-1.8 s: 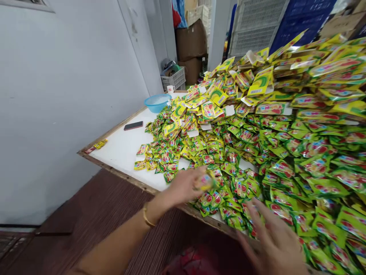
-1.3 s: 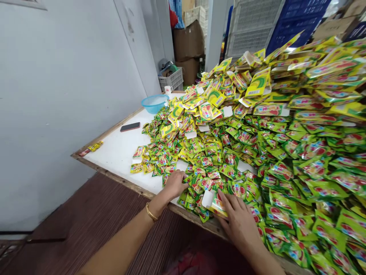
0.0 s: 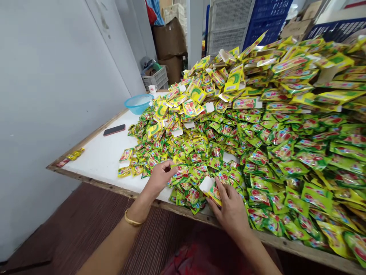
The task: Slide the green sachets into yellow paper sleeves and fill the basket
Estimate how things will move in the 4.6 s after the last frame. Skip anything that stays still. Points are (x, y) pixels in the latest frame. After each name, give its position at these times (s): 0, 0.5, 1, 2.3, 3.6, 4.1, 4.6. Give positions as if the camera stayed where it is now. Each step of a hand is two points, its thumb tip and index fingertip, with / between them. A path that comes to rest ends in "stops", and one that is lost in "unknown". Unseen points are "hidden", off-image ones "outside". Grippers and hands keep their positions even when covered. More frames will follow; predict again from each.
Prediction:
small green-yellow sachet: (173, 167) (178, 167) (190, 167) (204, 182) hidden hidden hidden
left hand: (179, 168)/(176, 174) (184, 168)/(179, 173) (193, 163)/(191, 166) (203, 182)/(208, 185) (216, 189)/(218, 197) (183, 162)/(184, 156) (186, 175)/(192, 164)

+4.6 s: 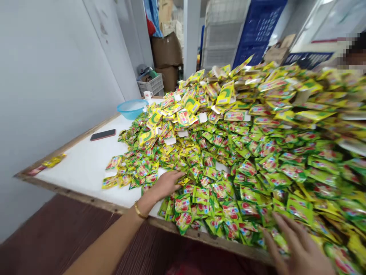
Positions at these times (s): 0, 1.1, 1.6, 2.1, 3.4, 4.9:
yellow paper sleeve: hidden hidden hidden hidden (204, 189) (226, 208)
small green-yellow sachet: hidden hidden hidden hidden (173, 181) (217, 191)
left hand: (177, 186)/(184, 174) (146, 140)/(146, 149) unknown

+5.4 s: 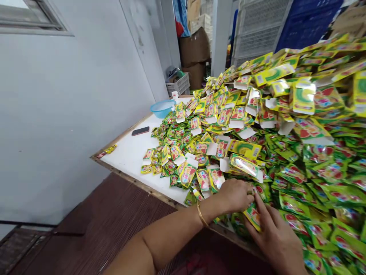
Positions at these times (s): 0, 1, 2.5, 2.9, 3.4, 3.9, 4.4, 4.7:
yellow paper sleeve: hidden hidden (237, 209) (218, 203) (218, 204) (222, 206) (259, 202) (278, 216)
small green-yellow sachet: hidden hidden (156, 170) (155, 168) (162, 171) (156, 172) (229, 199) (246, 208)
left hand: (254, 198)/(251, 201) (245, 199)/(249, 195) (237, 211)/(236, 209) (161, 170)/(158, 170) (172, 175)/(167, 171) (163, 177)/(162, 172) (239, 211)/(239, 200) (252, 218)/(249, 202)
right hand: (247, 217)/(257, 196) (247, 213)/(263, 194) (248, 238)/(246, 214) (226, 212)/(225, 191) (225, 212)/(222, 191) (229, 213)/(226, 190) (256, 209)/(267, 191) (247, 209)/(251, 218)

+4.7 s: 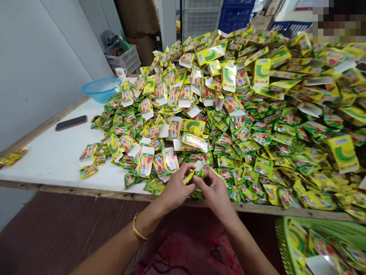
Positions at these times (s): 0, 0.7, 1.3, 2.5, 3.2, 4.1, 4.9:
yellow paper sleeve: (213, 173) (213, 173) (213, 173) (197, 180) (194, 182) (197, 181) (201, 179)
small green-yellow sachet: (190, 176) (187, 173) (185, 188) (189, 170) (190, 171) (191, 169) hidden
left hand: (198, 183)/(197, 171) (197, 175)/(199, 183) (197, 186)/(194, 185) (188, 173)/(190, 177) (190, 173)/(188, 180) (187, 172)/(190, 166) (196, 178)/(196, 187)
right hand: (195, 176)/(199, 182) (195, 175)/(196, 177) (192, 183)/(191, 178) (194, 184)/(195, 167) (192, 187)/(192, 169) (192, 185)/(197, 166) (196, 185)/(202, 167)

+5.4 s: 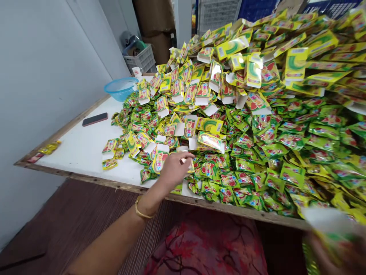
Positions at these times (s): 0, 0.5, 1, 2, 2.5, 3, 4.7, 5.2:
yellow paper sleeve: (185, 159) (202, 169) (201, 169) (196, 173) (197, 179) (196, 182) (200, 179) hidden
small yellow sachet: (109, 164) (109, 164) (105, 164) (160, 159) (189, 165) (193, 167) hidden hidden
left hand: (192, 161)/(196, 160) (195, 171)/(198, 161) (112, 166)/(111, 166) (166, 160)/(163, 154) (195, 165)/(194, 164) (194, 168)/(194, 174) (200, 181)/(198, 189) (178, 162)/(175, 155)

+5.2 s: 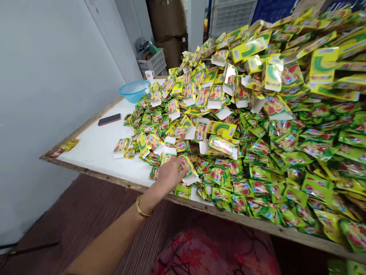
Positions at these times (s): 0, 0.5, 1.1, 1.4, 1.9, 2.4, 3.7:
yellow paper sleeve: (188, 170) (207, 176) (217, 188) (219, 188) (221, 188) stops
small green sachet: hidden hidden hidden hidden hidden (195, 160) (205, 170)
left hand: (188, 164)/(185, 157) (199, 185)/(209, 164) (190, 158)/(190, 159) (192, 157)/(192, 158) (200, 162)/(198, 162) (194, 159)/(194, 158) (206, 174)/(204, 178)

